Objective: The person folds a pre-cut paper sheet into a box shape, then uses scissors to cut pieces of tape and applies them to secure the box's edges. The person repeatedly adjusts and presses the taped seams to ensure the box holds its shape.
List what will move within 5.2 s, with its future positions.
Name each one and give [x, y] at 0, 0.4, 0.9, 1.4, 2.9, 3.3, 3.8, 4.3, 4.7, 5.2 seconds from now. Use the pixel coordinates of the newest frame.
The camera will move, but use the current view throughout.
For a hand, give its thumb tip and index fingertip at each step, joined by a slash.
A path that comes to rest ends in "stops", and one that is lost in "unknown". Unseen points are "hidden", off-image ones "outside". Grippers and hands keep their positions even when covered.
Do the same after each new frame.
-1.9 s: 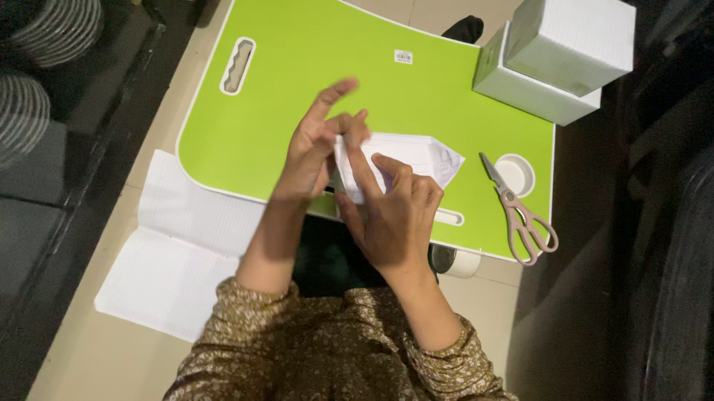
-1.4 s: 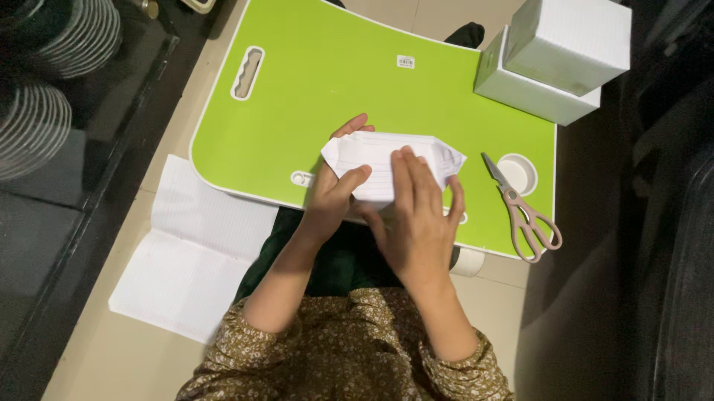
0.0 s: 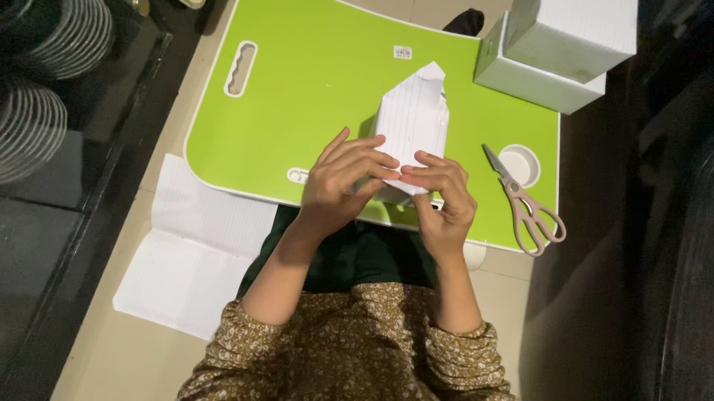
box wrapped in white lined paper: [411, 134] [411, 135] [408, 137] [407, 135] [411, 133] [416, 134] [418, 123] [387, 127] [387, 128] [388, 122]
left hand: [387, 178]/[389, 176] [402, 189]/[403, 175] [405, 210]/[406, 200] [396, 214]/[402, 205] [413, 209]/[406, 163] [421, 205]/[368, 121] [427, 199]/[363, 123] [374, 158]/[296, 99] [425, 165]/[414, 113] [423, 157]/[427, 128]
right hand: [414, 186]/[409, 179] [409, 191]/[439, 176] [420, 198]/[431, 192] [422, 196]/[415, 183] [417, 193]/[426, 175] [413, 199]/[425, 165] [435, 173]/[451, 152] [462, 160]/[504, 124] [438, 157]/[472, 115] [441, 155]/[473, 123]

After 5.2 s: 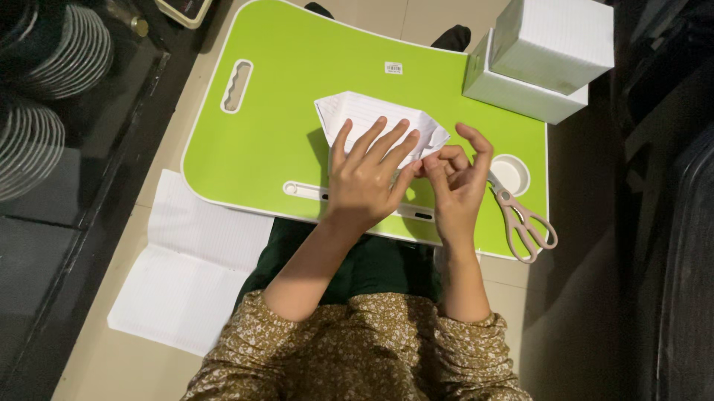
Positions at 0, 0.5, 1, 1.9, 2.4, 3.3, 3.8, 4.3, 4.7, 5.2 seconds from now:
box wrapped in white lined paper: [377, 130] [380, 128] [382, 128] [381, 128] [384, 138] [387, 136] [393, 139] [396, 146] [387, 161] [383, 158]
left hand: [412, 164]/[415, 135] [408, 155]/[414, 134] [408, 157]/[414, 134] [404, 159]/[406, 145] [375, 171]/[345, 128] [375, 197]/[343, 126] [366, 169]/[361, 149] [370, 171]/[346, 130] [374, 168]/[344, 119] [373, 163]/[346, 116]
right hand: [429, 161]/[458, 130] [434, 163]/[428, 156] [440, 159]/[428, 151] [424, 158]/[435, 154] [408, 167]/[470, 147] [414, 166]/[429, 154] [409, 181]/[433, 154] [407, 177]/[468, 142] [414, 171]/[425, 133] [416, 178]/[418, 158]

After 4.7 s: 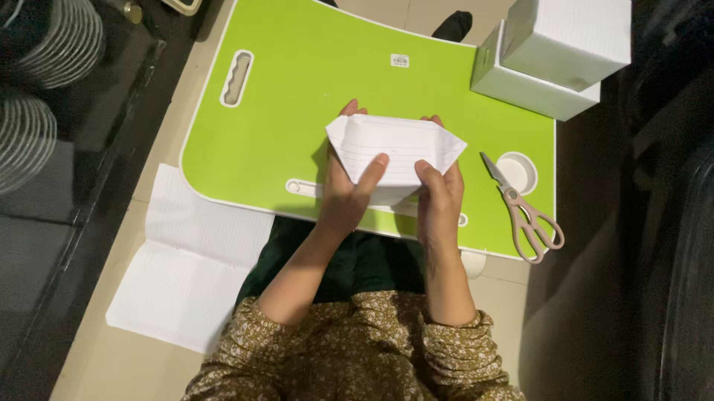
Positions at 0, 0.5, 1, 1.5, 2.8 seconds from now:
right hand: [421, 166]/[433, 125] [422, 172]/[425, 151] [397, 256]/[397, 248] [424, 246]/[414, 242] [433, 147]/[418, 126]

